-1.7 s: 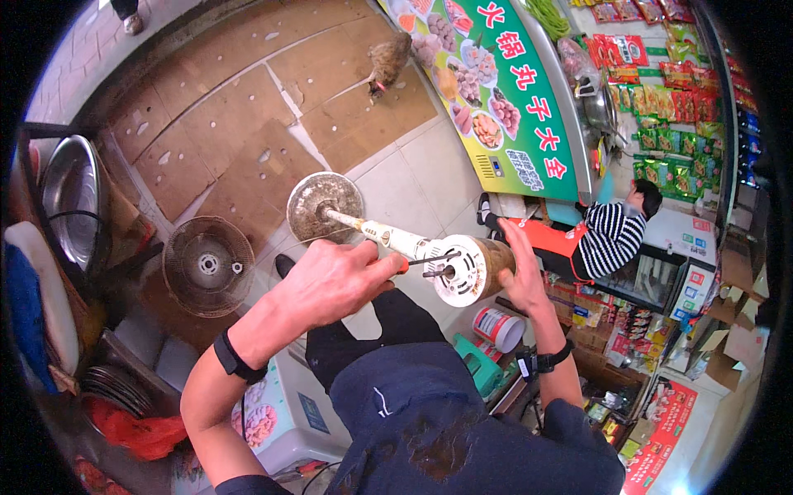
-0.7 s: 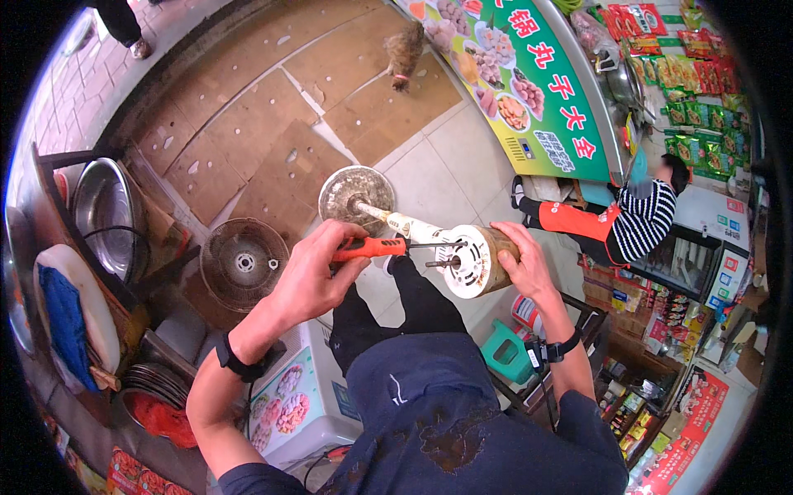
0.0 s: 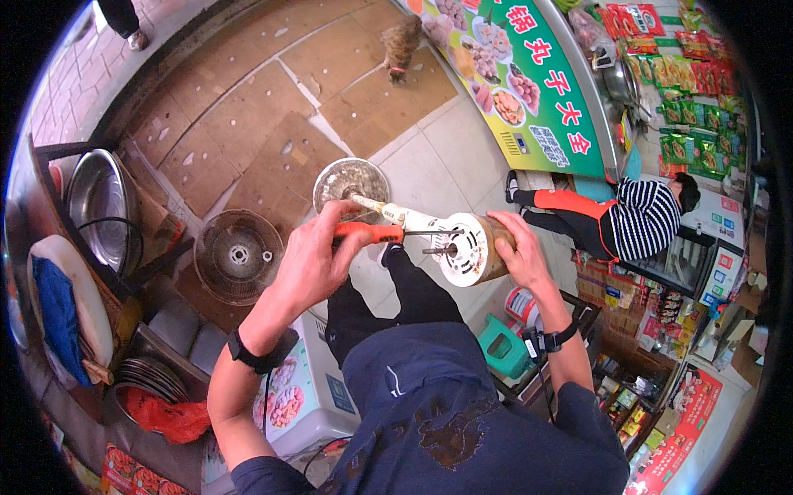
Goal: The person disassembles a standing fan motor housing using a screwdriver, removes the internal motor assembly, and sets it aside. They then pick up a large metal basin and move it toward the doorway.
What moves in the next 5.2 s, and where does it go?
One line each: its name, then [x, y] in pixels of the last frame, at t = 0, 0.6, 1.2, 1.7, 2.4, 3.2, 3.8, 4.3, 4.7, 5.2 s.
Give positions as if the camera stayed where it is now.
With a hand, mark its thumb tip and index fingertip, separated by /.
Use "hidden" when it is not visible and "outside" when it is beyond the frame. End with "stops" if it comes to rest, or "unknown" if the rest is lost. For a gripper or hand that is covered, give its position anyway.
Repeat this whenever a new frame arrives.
left hand: [362, 240]/[351, 210] [371, 243]/[358, 209] [376, 233]/[363, 203] [372, 233]/[363, 206] [382, 233]/[368, 203] [383, 227]/[372, 196] [385, 237]/[375, 211] [384, 234]/[371, 216] [379, 237]/[367, 220] [376, 253]/[363, 229]
right hand: [493, 241]/[493, 214] [500, 239]/[496, 213] [482, 293]/[488, 207] [473, 290]/[479, 210] [460, 248]/[458, 220] [454, 236]/[443, 220] [456, 236]/[443, 227] [478, 226]/[463, 210] [487, 265]/[471, 222] [489, 263]/[470, 224]

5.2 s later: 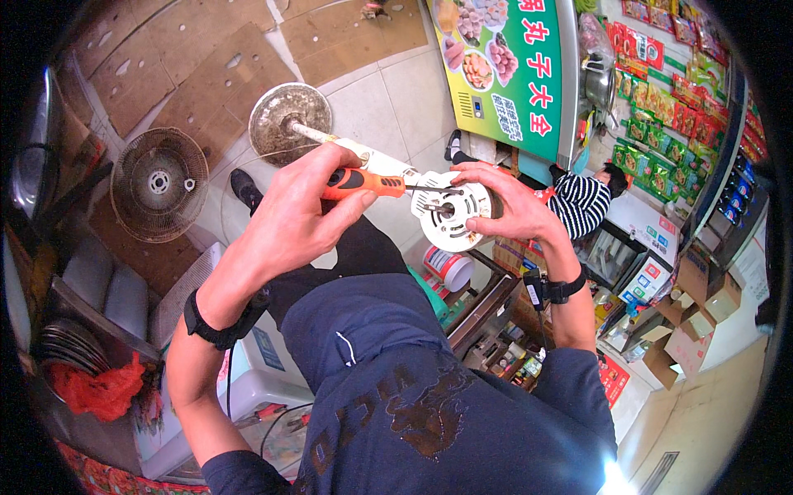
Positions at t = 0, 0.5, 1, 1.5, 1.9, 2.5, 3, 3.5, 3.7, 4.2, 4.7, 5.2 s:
orange-handled screwdriver: [385, 186] [378, 187] [372, 186] [335, 199] [338, 216] [356, 215] [359, 224] [372, 222] [367, 222] stops
left hand: [366, 198]/[353, 165] [360, 198]/[341, 169] [351, 198]/[335, 168] [317, 217]/[299, 190] [319, 237]/[304, 209] [335, 244]/[326, 209] [326, 259]/[339, 230] [348, 253]/[362, 226] [342, 248]/[334, 215] [349, 252]/[345, 201] [324, 239]/[331, 199] [345, 235]/[345, 195]
right hand: [471, 227]/[457, 181] [467, 222]/[456, 184] [461, 201]/[453, 184] [458, 176]/[457, 173] [473, 187]/[471, 189] [484, 195]/[480, 199] [484, 193]/[478, 195] [482, 191]/[469, 187] [481, 191]/[469, 189] [483, 189]/[470, 190] [478, 188]/[468, 188] [477, 187]/[469, 192]

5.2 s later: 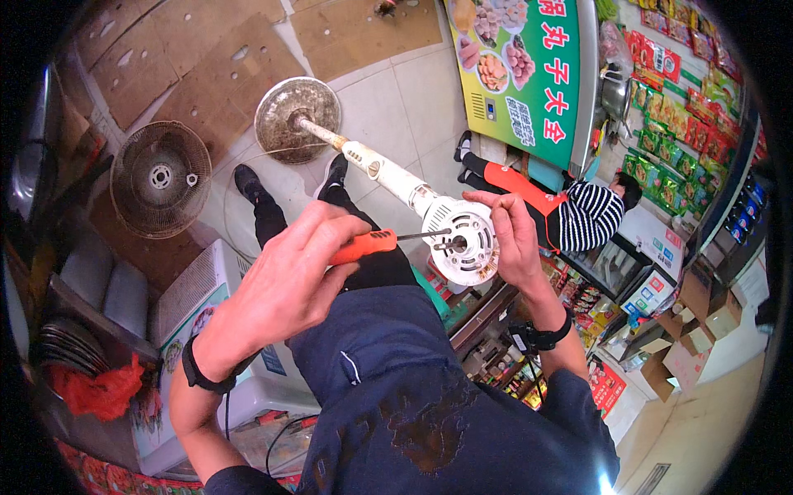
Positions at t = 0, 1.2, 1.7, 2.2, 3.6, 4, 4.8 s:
orange-handled screwdriver: [380, 241] [374, 237] [380, 242] [377, 239] [377, 246] [373, 244] [335, 234]
left hand: [357, 259]/[358, 217] [360, 262]/[350, 207] [354, 269]/[344, 222] [357, 271]/[351, 221] [355, 279]/[352, 240] [348, 271]/[340, 241] [291, 259]/[276, 236]
right hand: [497, 206]/[487, 210] [503, 207]/[488, 207] [502, 208]/[488, 208] [501, 208]/[484, 206] [477, 212]/[478, 211] [466, 213]/[462, 202] [458, 188]/[453, 182]

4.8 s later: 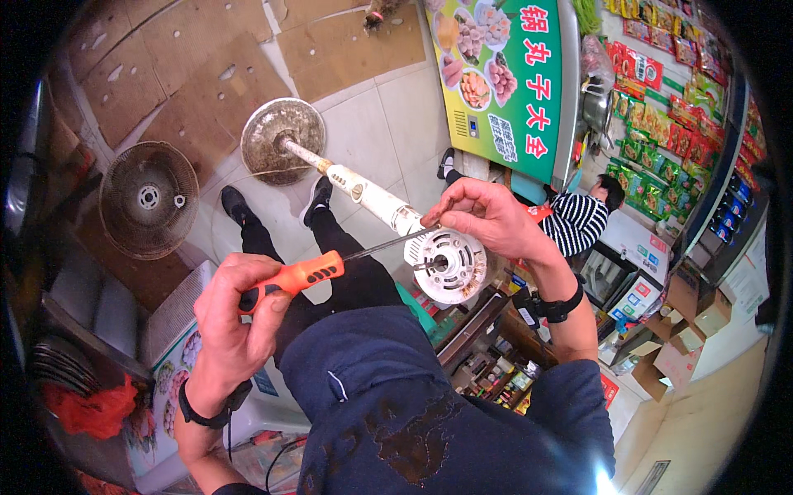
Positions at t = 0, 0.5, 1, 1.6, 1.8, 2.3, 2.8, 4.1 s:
orange-handled screwdriver: [325, 267] [358, 314] [377, 302] [390, 292] [392, 292] [384, 301] [397, 292] [402, 300]
white standing fan with motor housing: [447, 262] [445, 259] [447, 260] [457, 258] [463, 254] [463, 254] [460, 257] [446, 260]
left hand: [284, 292]/[270, 271] [322, 337]/[315, 316] [349, 327]/[342, 301] [371, 318]/[368, 290] [370, 320]/[367, 293] [368, 330]/[368, 302] [377, 321]/[377, 294] [373, 325]/[370, 279]
right hand: [441, 217]/[436, 211] [480, 236]/[480, 224] [481, 240]/[485, 228] [493, 237]/[498, 227] [499, 232]/[504, 223] [501, 233]/[506, 224] [496, 237]/[501, 228] [476, 236]/[480, 226]

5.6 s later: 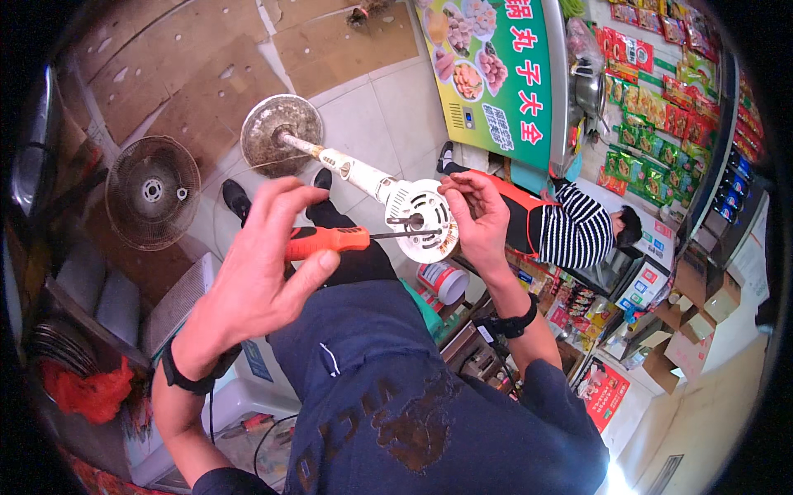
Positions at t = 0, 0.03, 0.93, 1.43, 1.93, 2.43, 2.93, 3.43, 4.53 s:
orange-handled screwdriver: [352, 239] [352, 239] [357, 240] [358, 242] [365, 239] [365, 249] [357, 252] [363, 248] [361, 244]
left hand: [328, 254]/[317, 206] [327, 253]/[316, 201] [323, 251]/[316, 208] [322, 263]/[318, 225] [339, 259]/[330, 214] [335, 271]/[338, 233] [333, 275]/[328, 227] [343, 278]/[336, 234] [340, 270]/[319, 234]

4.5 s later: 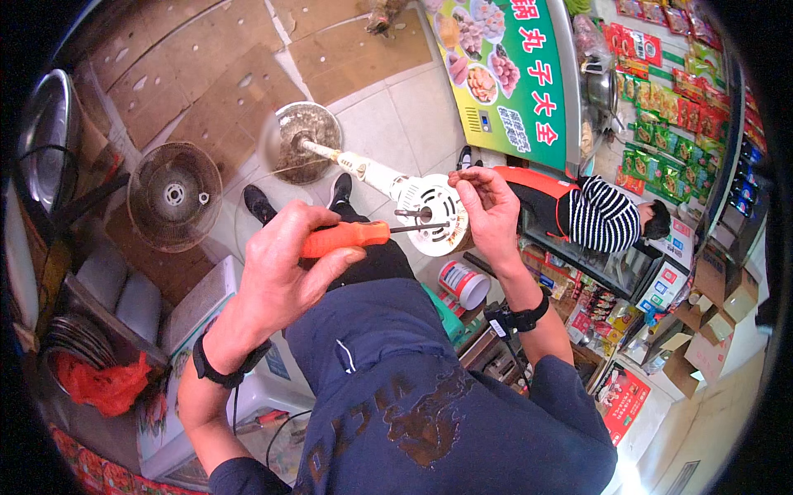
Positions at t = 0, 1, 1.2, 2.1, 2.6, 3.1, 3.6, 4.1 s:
orange-handled screwdriver: [370, 233] [305, 225] [311, 238] [343, 243] [346, 249] [356, 256] [355, 256] [345, 250]
left hand: [351, 258]/[331, 223] [255, 245]/[230, 225] [261, 267]/[230, 242] [325, 260]/[307, 236] [315, 275]/[316, 267] [319, 286]/[331, 272] [330, 287]/[328, 253] [326, 271]/[311, 234]
right hand: [459, 184]/[460, 174] [450, 162]/[419, 180] [459, 162]/[439, 180] [471, 175]/[467, 173] [473, 174]/[466, 175] stops

